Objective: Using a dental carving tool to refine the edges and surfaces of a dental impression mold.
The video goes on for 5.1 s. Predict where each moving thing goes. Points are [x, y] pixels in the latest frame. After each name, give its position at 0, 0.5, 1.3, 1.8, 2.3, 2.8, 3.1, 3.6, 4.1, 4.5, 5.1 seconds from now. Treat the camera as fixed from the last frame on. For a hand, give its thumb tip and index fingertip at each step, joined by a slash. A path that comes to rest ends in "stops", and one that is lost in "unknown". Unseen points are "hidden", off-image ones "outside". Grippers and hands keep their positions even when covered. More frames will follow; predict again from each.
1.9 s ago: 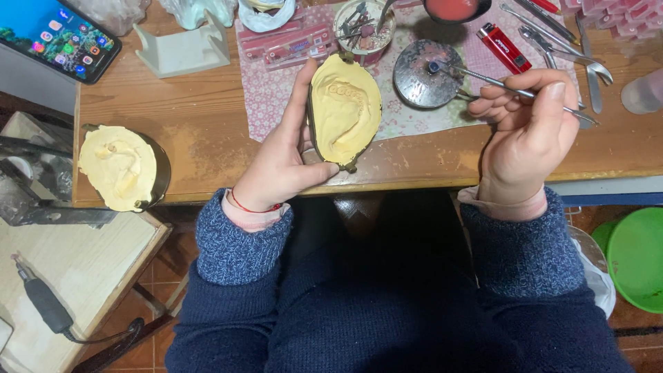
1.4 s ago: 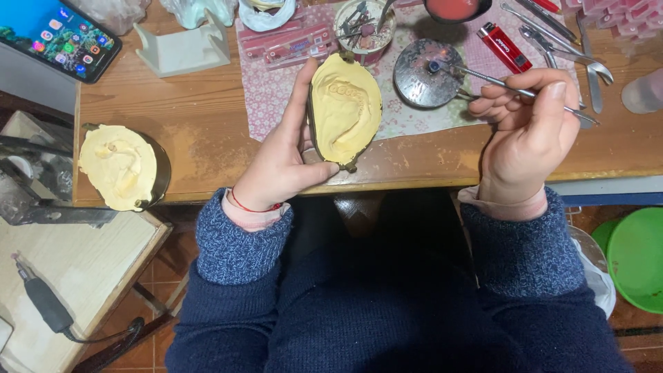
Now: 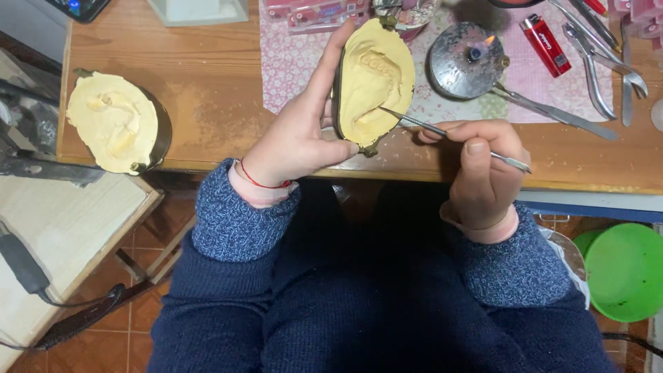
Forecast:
metal dental carving tool: [456, 138] [452, 137] [457, 110] [452, 121] [458, 137] [453, 137] [457, 131] [459, 125] [432, 166] [448, 153] [437, 159]
left hand: [354, 145]/[340, 29] [355, 144]/[338, 30] [352, 143]/[340, 31] [348, 143]/[341, 30] [348, 143]/[341, 32] [351, 143]/[342, 34] [349, 143]/[342, 35] [349, 140]/[343, 40] [347, 143]/[350, 37] [347, 143]/[353, 40] [344, 144]/[354, 44]
right hand: [476, 139]/[457, 137] [471, 136]/[453, 138] [453, 90]/[444, 113] [461, 110]/[434, 116] [465, 137]/[454, 133] [456, 141]/[444, 136] [460, 128]/[446, 131] [460, 116]/[448, 122] [433, 173]/[423, 160] [446, 155]/[432, 143] [433, 166]/[427, 151]

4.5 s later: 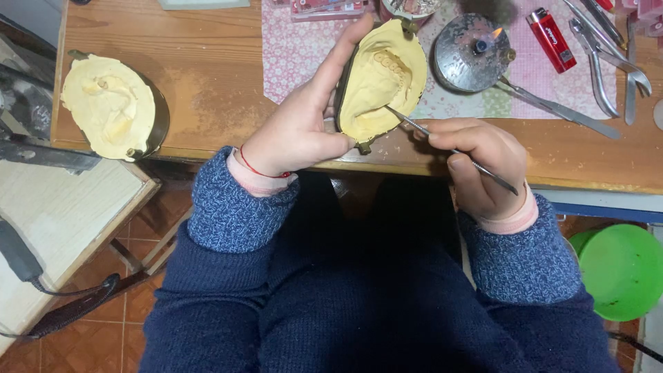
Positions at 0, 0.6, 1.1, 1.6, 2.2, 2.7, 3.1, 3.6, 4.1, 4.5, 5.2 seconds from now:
metal dental carving tool: [452, 149] [440, 155] [428, 156] [448, 156] [473, 171] [473, 163] [557, 81] [583, 79] [578, 79] stops
left hand: [348, 137]/[357, 29] [344, 138]/[358, 33] [348, 136]/[361, 37] [355, 135]/[361, 38] [350, 137]/[359, 35] [348, 136]/[352, 25] [355, 136]/[348, 20] [364, 141]/[337, 4] [364, 142]/[340, 15] [361, 143]/[345, 16] [357, 143]/[343, 15]
right hand: [450, 151]/[435, 138] [436, 162]/[430, 147] [436, 171]/[428, 160] [446, 160]/[436, 147] [478, 174]/[462, 167] [478, 160]/[468, 159] [592, 89]/[560, 93] [623, 77]/[582, 79] stops

